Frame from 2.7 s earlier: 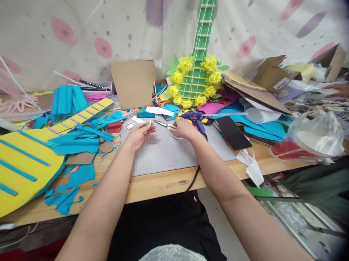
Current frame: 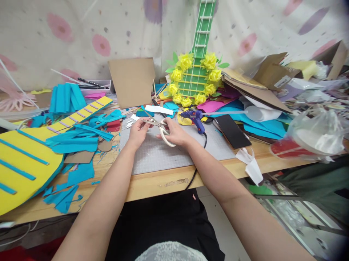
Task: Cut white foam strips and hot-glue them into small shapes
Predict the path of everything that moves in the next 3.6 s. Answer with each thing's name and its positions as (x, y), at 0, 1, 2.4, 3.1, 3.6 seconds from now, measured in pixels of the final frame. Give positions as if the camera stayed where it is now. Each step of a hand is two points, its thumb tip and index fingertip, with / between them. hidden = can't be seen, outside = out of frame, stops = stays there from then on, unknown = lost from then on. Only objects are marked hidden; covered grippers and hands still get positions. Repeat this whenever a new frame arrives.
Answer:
white-handled scissors: (159, 125) (165, 120) (162, 126) (165, 121) (168, 124)
right hand: (158, 136)/(162, 127) (162, 125)/(169, 124) (160, 132)/(166, 126) (163, 128)/(169, 125) (166, 130)/(172, 125)

